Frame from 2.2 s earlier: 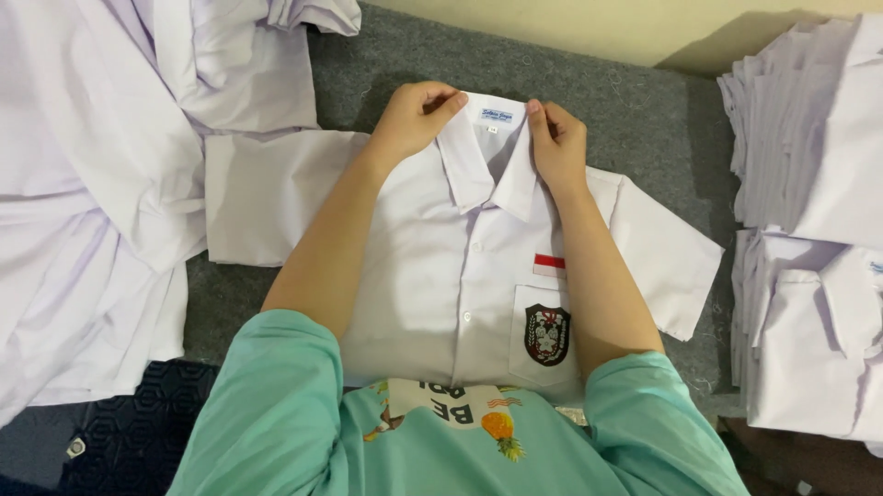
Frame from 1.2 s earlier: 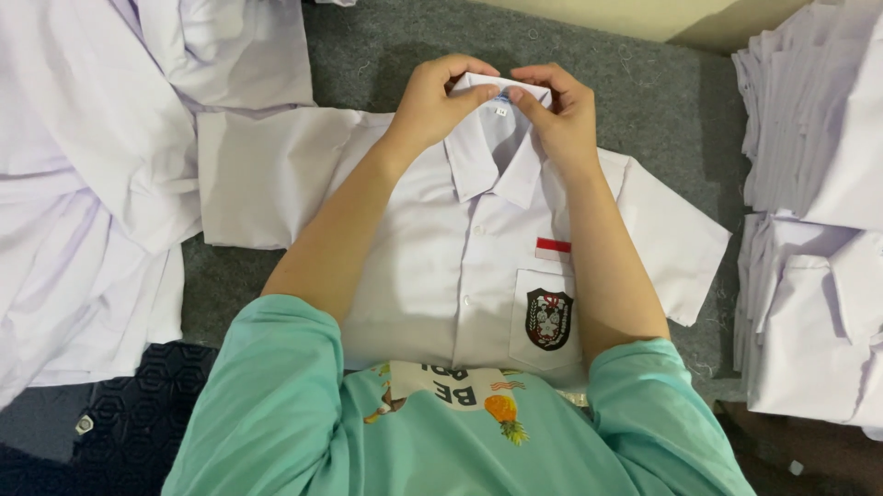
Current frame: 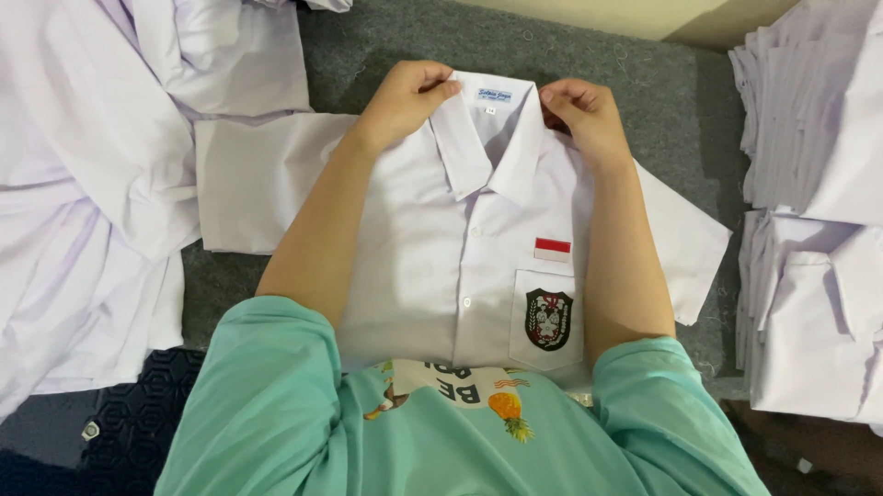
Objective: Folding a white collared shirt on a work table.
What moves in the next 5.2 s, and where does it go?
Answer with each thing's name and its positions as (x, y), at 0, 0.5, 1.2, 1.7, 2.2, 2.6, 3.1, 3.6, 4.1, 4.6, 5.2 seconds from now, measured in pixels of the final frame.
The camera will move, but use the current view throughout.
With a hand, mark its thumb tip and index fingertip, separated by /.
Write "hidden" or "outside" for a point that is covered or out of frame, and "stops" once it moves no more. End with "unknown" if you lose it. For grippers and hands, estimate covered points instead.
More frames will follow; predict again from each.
white collared shirt with pocket badge: (466, 285) (468, 286) (467, 285) (467, 283) (469, 283) (473, 285) (475, 288) (471, 297) (473, 306) stops
left hand: (459, 83)/(451, 102) (452, 95)/(453, 102) (453, 107)/(435, 115) (439, 105)/(422, 114) (346, 111)/(329, 96) (297, 114)/(268, 124) (266, 112)/(220, 124) (204, 113)/(177, 107) (308, 226)/(296, 190) (344, 284)/(330, 245) (298, 299)/(277, 300)
right hand: (543, 94)/(538, 99) (533, 100)/(533, 112) (519, 113)/(554, 133) (517, 107)/(537, 134) (651, 177)/(679, 201) (683, 188)/(715, 220) (698, 200)/(734, 206) (727, 224)/(753, 209) (682, 247)/(720, 223) (610, 287)/(635, 256) (570, 327)/(596, 291)

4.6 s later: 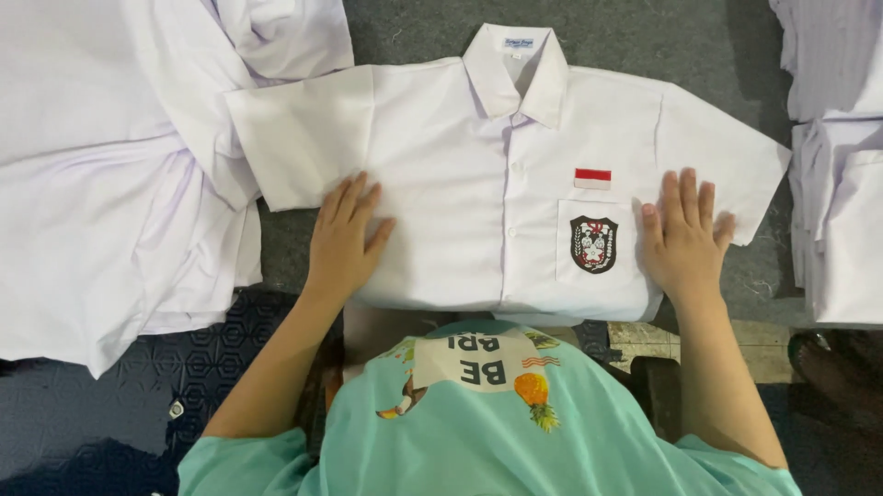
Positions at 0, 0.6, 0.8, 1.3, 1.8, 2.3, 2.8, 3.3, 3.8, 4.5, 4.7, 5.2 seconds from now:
white collared shirt with pocket badge: (509, 231) (509, 231) (509, 231) (513, 229) (482, 187) (525, 126) (533, 78) (540, 81) (540, 124) (547, 126) (545, 134) (546, 165)
left hand: (392, 224)/(378, 189) (352, 242)/(334, 243) (404, 165)/(380, 148) (513, 42)/(490, 43) outside outside (340, 71)/(302, 48) (323, 133)/(314, 146) (335, 307)/(310, 341) (308, 191)/(310, 199) (313, 217)/(313, 230) (350, 309)/(346, 319)
right hand: (645, 203)/(670, 177) (608, 243)/(632, 213) (656, 270)/(693, 251) (658, 272)/(666, 283) (642, 296)/(628, 298) (759, 114)/(767, 106) (663, 98)/(676, 71) (670, 274)/(657, 249) (761, 290)/(753, 270) (747, 294)/(738, 296) (744, 305)/(741, 308) (762, 318)/(769, 323)

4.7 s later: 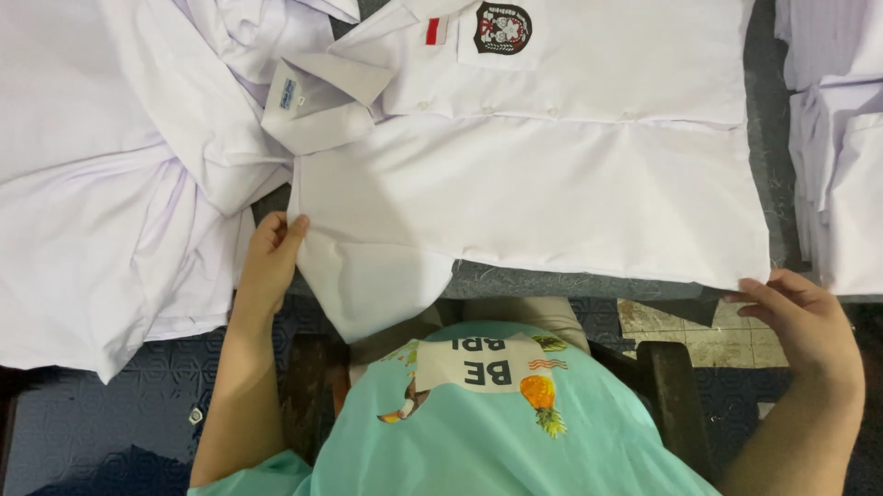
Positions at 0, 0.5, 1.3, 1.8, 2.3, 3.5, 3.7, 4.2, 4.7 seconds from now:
white collared shirt with pocket badge: (527, 120) (533, 151) (531, 153) (528, 148) (523, 152) (523, 118) (524, 123) (521, 131) (522, 145)
left hand: (303, 217)/(304, 230) (345, 305)/(342, 316) (429, 21)/(397, 10) outside outside (325, 195)/(312, 211) (320, 192)/(312, 206) (337, 228)/(317, 261) (317, 229)/(308, 239)
right hand: (743, 282)/(741, 284) (765, 294)/(772, 299) (712, 23)/(758, 6) outside/(738, 2) outside (745, 173)/(783, 150) (749, 193)/(772, 198) (753, 228)/(775, 243) (752, 249)/(773, 265)

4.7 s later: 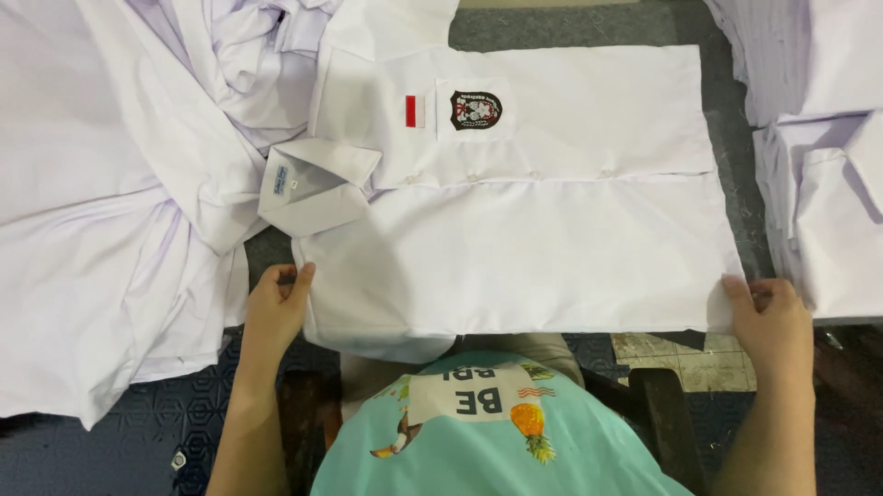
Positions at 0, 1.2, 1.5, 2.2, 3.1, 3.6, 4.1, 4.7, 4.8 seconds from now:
left hand: (311, 265)/(302, 276) (330, 186)/(310, 208) (312, 151)/(307, 199) (305, 161)/(297, 177) (385, 99)/(350, 73) (487, 88)/(457, 55) (390, 87)/(357, 58) (421, 92)/(382, 60) (451, 103)/(416, 71)
right hand: (730, 276)/(752, 291) (722, 168)/(736, 197) (726, 141)/(726, 177) (702, 132)/(713, 159) (640, 71)/(662, 49) (547, 81)/(572, 45) (619, 75)/(638, 49) (634, 90)/(620, 82) (607, 105)/(595, 103)

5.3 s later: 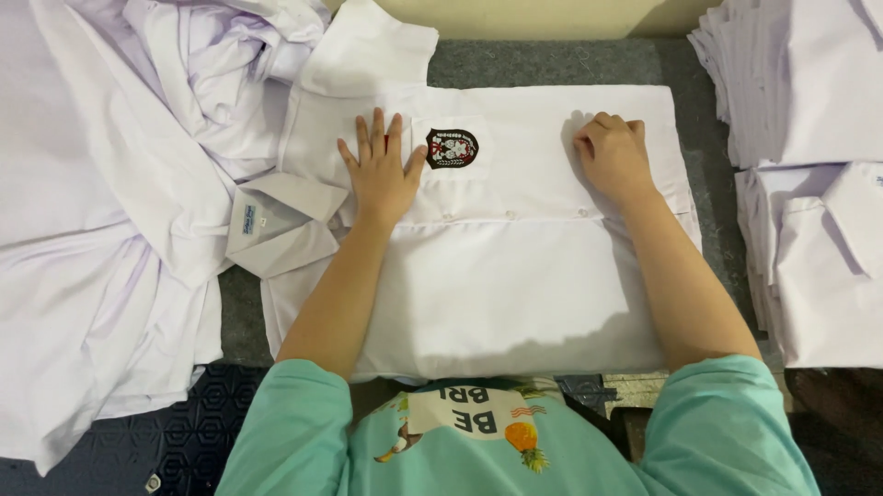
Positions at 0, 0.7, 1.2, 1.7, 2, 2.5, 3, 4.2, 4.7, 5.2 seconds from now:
left hand: (424, 149)/(396, 119) (422, 147)/(398, 118) (420, 145)/(395, 118) (386, 130)/(355, 110) (394, 183)/(365, 150) (404, 287)/(395, 246) (336, 285)/(324, 252) (314, 325)/(286, 288) (284, 318)/(276, 303) (284, 318)/(275, 306)
right hand: (578, 143)/(581, 143) (613, 33)/(627, 60) (485, 147)/(494, 118) (628, 123)/(654, 106) (572, 141)/(609, 116) (471, 284)/(474, 241) (646, 277)/(667, 245) (613, 280)/(644, 250) (432, 314)/(423, 298) (449, 291)/(450, 290)

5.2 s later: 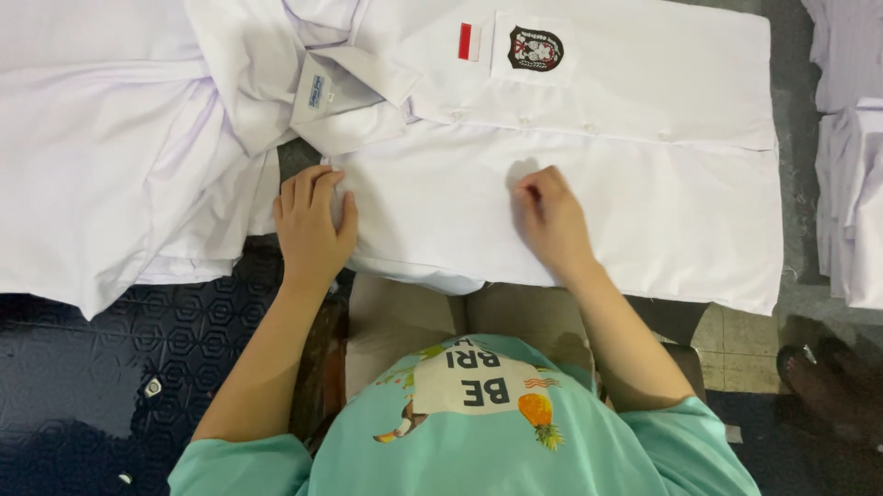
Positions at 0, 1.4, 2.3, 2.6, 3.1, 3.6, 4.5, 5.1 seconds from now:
white collared shirt with pocket badge: (555, 131) (555, 131) (547, 124) (547, 123) (546, 125) (537, 132) (532, 145) (553, 129)
left hand: (350, 194)/(342, 179) (413, 176)/(387, 141) (412, 167)/(384, 130) (408, 162)/(379, 123) (524, 166)/(527, 147) (708, 177)/(719, 132) (727, 184)/(735, 145) (553, 10)/outside
right hand: (521, 192)/(522, 191) (712, 169)/(709, 157) (779, 144)/(775, 146) (764, 153)/(771, 153) (769, 136)/(776, 137) (768, 81)/(769, 76) (756, 24)/(768, 25) (739, 5)/outside

